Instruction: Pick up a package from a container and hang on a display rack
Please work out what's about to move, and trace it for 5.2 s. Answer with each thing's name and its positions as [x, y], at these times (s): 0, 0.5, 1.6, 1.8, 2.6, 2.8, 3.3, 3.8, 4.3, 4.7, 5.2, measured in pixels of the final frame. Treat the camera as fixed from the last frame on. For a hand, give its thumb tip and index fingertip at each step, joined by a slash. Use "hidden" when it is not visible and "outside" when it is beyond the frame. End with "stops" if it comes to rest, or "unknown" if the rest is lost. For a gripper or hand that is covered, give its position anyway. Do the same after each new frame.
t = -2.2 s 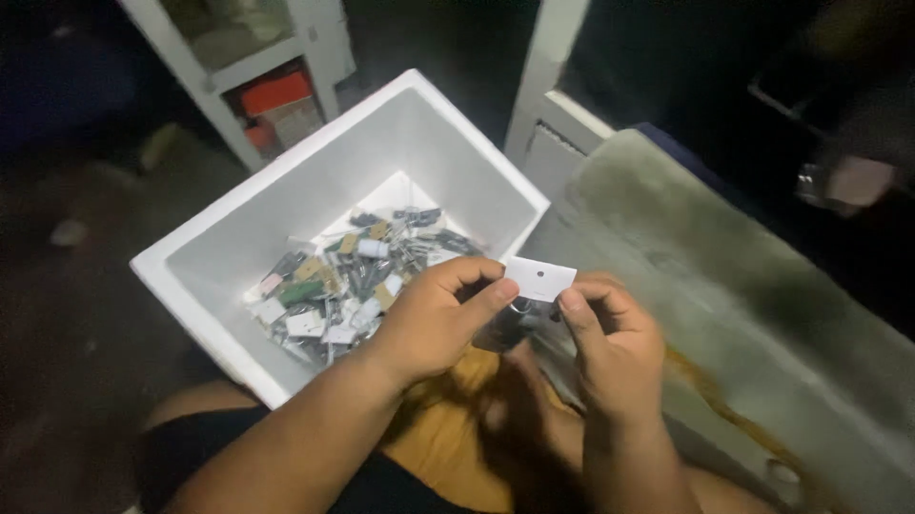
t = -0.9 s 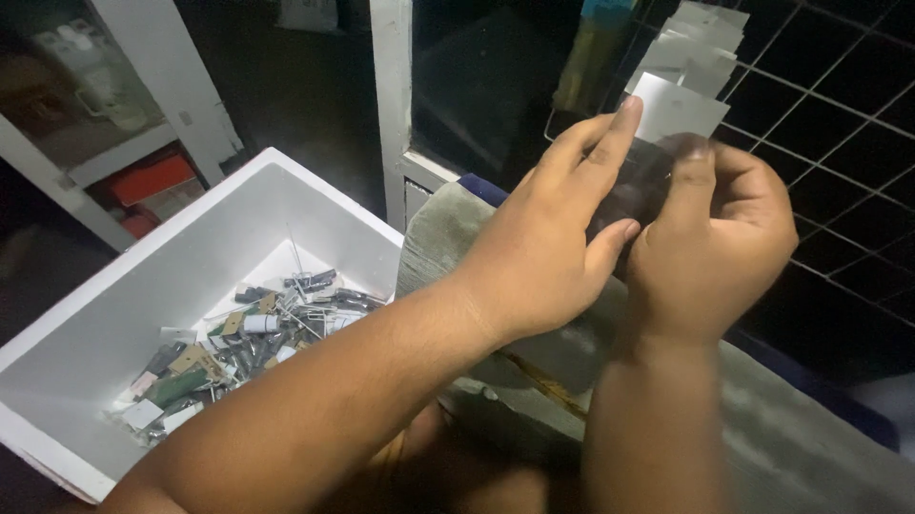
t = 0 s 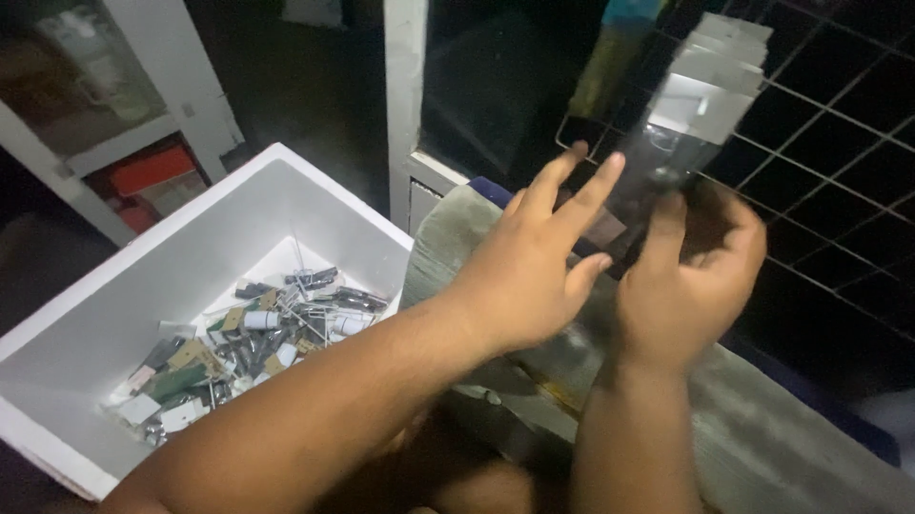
white wire display hook: hidden hidden hidden hidden hidden hidden [271, 340] [236, 329] [237, 346] [293, 340] [267, 335]
left hand: [605, 264]/[616, 159] [449, 341]/[466, 300] [223, 385]/[249, 363] [217, 385]/[238, 363] [218, 325]/[233, 325] [209, 321]/[224, 327] [215, 359]/[228, 354] [211, 340]/[237, 320] [216, 351]/[236, 337] [207, 386]/[238, 370] [195, 397]/[223, 377]
right hand: [673, 192]/[708, 188] [479, 290]/[489, 282] [302, 359]/[312, 346] [303, 377]/[314, 353] [290, 373]/[297, 366] [294, 360]/[300, 357] [287, 300]/[294, 293] [285, 299]/[291, 294] [346, 358]/[351, 347] [346, 337]/[348, 321] [321, 328]/[316, 323]

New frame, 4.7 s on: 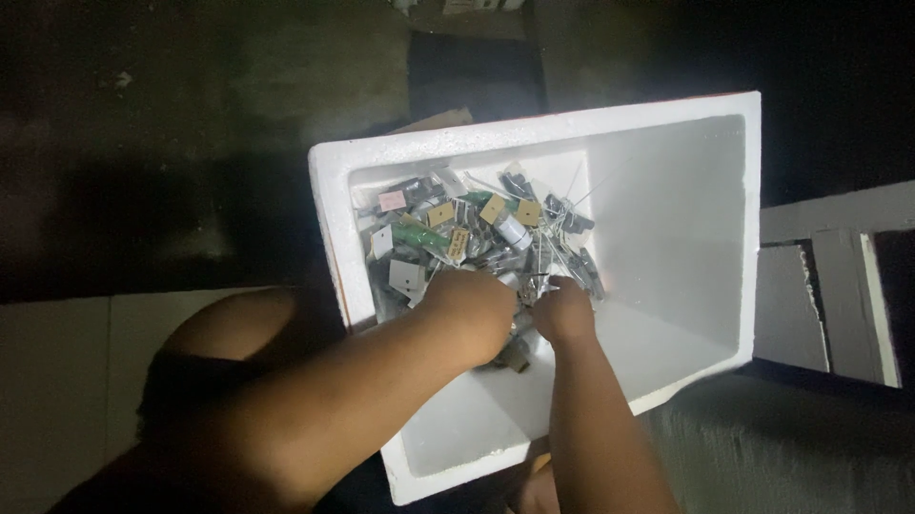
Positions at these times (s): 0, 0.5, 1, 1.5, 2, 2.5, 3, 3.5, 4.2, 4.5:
white wire display hook: [526, 290] [531, 289] [538, 297] [555, 281] [556, 265] [543, 243] [541, 275] [587, 320] outside outside
left hand: [478, 326]/[495, 314] [465, 332]/[484, 315] [487, 321]/[503, 269] [532, 288]/[540, 241] [540, 264]/[555, 231] [542, 257]/[548, 227] [550, 283]/[549, 253] [591, 348]/[580, 308] outside outside
right hand: [547, 305]/[552, 283] [564, 310]/[554, 290] [587, 368]/[561, 332] [588, 365]/[574, 324] [589, 348]/[576, 311] [642, 432]/[587, 368] [642, 440]/[583, 385] [699, 488]/[600, 413] outside outside

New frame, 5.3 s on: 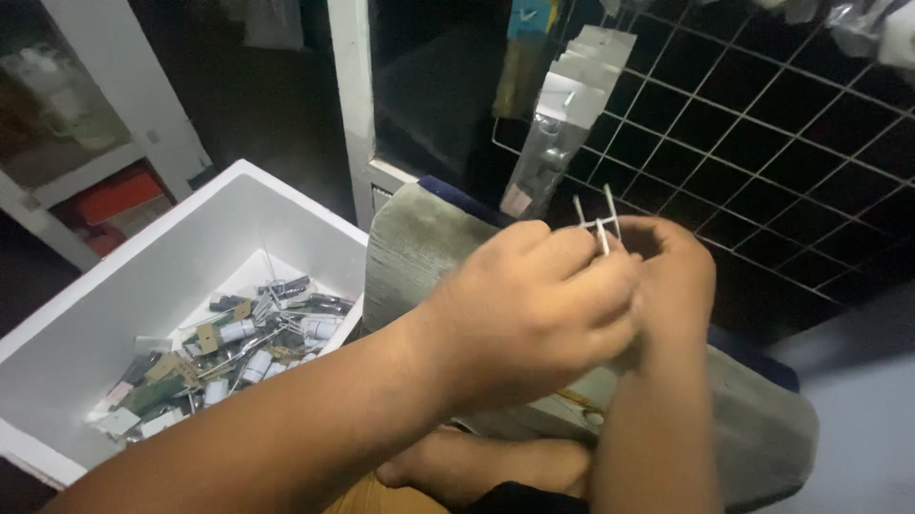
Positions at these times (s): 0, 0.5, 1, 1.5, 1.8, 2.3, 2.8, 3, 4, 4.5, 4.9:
white wire display hook: [600, 233] [648, 134] [658, 75] [655, 69] [656, 68] [659, 76] [659, 74] [664, 67] [335, 187] [183, 246] [174, 288]
left hand: [623, 299]/[622, 301] [597, 179]/[663, 148] [596, 133]/[634, 98] [597, 113]/[635, 83] [594, 104]/[636, 78] [596, 125]/[645, 90] [583, 104]/[624, 50] [628, 114]/[652, 57] [324, 294]/[340, 274] [205, 313]/[215, 304] [167, 332]/[181, 330]
right hand: [613, 256]/[606, 232] [655, 153]/[638, 170] [680, 100]/[684, 123] [676, 88]/[684, 109] [668, 88]/[676, 110] [665, 91]/[671, 114] [677, 97]/[681, 121] [675, 93]/[679, 117] [531, 261]/[534, 266] [357, 281]/[361, 277] [309, 306]/[319, 303]

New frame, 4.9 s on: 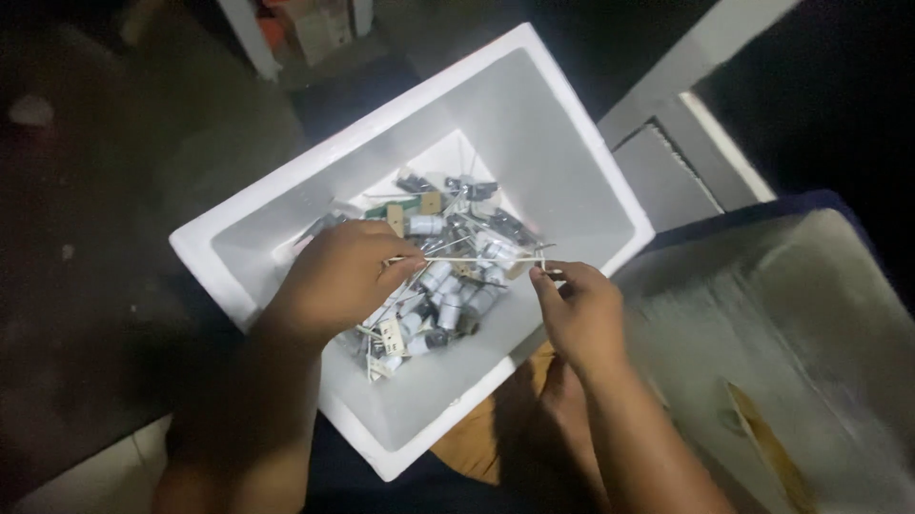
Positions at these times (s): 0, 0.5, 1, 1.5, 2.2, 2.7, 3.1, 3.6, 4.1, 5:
white wire display hook: [486, 258] [386, 221] [436, 167] [401, 173] [401, 173] [401, 173] [401, 173] hidden hidden hidden
white wire display hook: hidden [412, 243] [412, 243] [409, 242] [389, 217] [408, 201] [414, 222] [764, 492] hidden hidden
left hand: [413, 261]/[419, 257] [337, 270]/[341, 276] [348, 238]/[346, 218] [359, 253]/[355, 229] [379, 253]/[387, 239] [388, 263]/[403, 239] [413, 248]/[420, 232] [550, 405]/[559, 387] outside outside
right hand: [542, 272]/[545, 267] [455, 231]/[451, 233] [489, 163]/[493, 161] [462, 252]/[463, 252] [473, 231]/[467, 227] [528, 210]/[569, 178] [563, 213]/[579, 197] [709, 269]/[724, 242] outside outside

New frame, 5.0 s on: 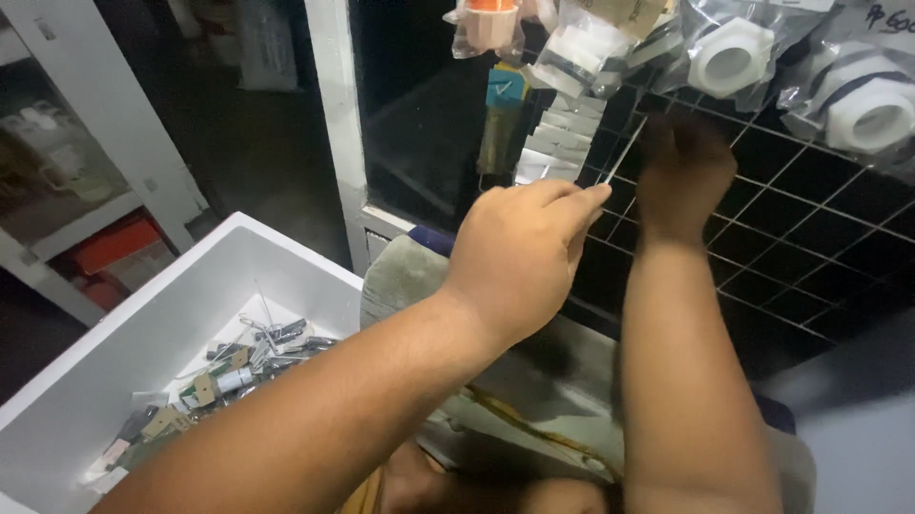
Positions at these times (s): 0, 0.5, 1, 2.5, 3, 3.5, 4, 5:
white wire display hook: [626, 147] [627, 136] [640, 140] [645, 136] [628, 152] [631, 146] stops
left hand: [578, 219]/[605, 191] [589, 191]/[619, 169] [615, 191]/[643, 176] [612, 173]/[641, 164] [561, 209]/[604, 208] [598, 203]/[618, 193] [585, 206]/[628, 199] [594, 201]/[632, 185]
right hand: [660, 121]/[650, 135] [653, 107]/[643, 130] [677, 96]/[670, 114] [653, 135]/[651, 144] [611, 173]/[604, 167] [665, 127]/[663, 116] [656, 119]/[656, 117] [666, 119]/[659, 126]

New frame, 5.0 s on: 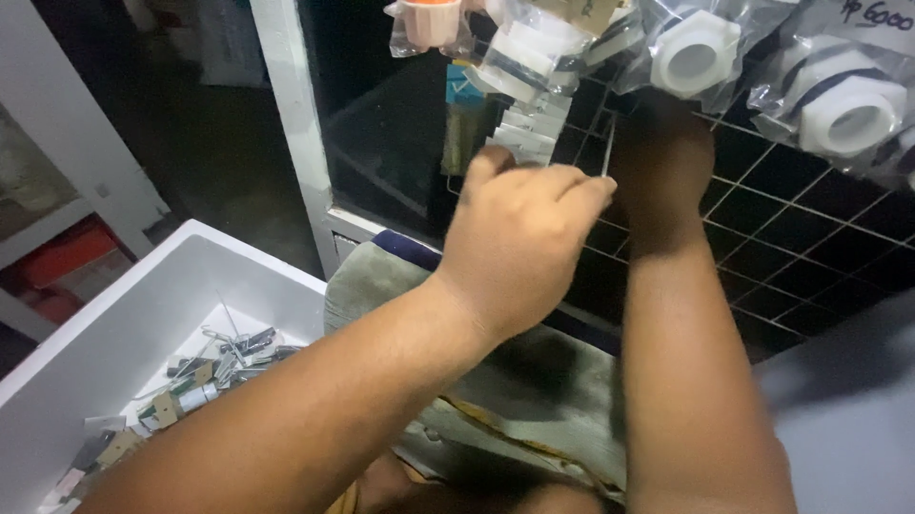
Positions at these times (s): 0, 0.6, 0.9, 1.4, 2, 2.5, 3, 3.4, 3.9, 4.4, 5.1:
white wire display hook: [609, 146] [612, 164] [612, 164] [612, 164] hidden hidden hidden hidden hidden hidden hidden
clear package with dark hardware: hidden hidden hidden hidden hidden hidden hidden hidden [219, 412] [236, 411] [189, 386]
left hand: [564, 206]/[605, 188] [564, 256]/[571, 216] [503, 335]/[509, 300] [350, 411]/[365, 381] [188, 432]/[197, 414] [157, 424]/[167, 410] [127, 411]/[148, 404] [147, 407]/[169, 407] [121, 409]/[136, 409] [123, 408]/[136, 407] [105, 407]/[121, 414]
right hand: [639, 113]/[633, 119] [627, 143]/[654, 114] [587, 251]/[603, 244] [370, 395]/[373, 386] [242, 439]/[253, 426] [228, 447]/[241, 428] [206, 421]/[228, 399] [206, 432]/[229, 405] [207, 450]/[223, 403] [221, 438]/[237, 416] [220, 379]/[251, 365]

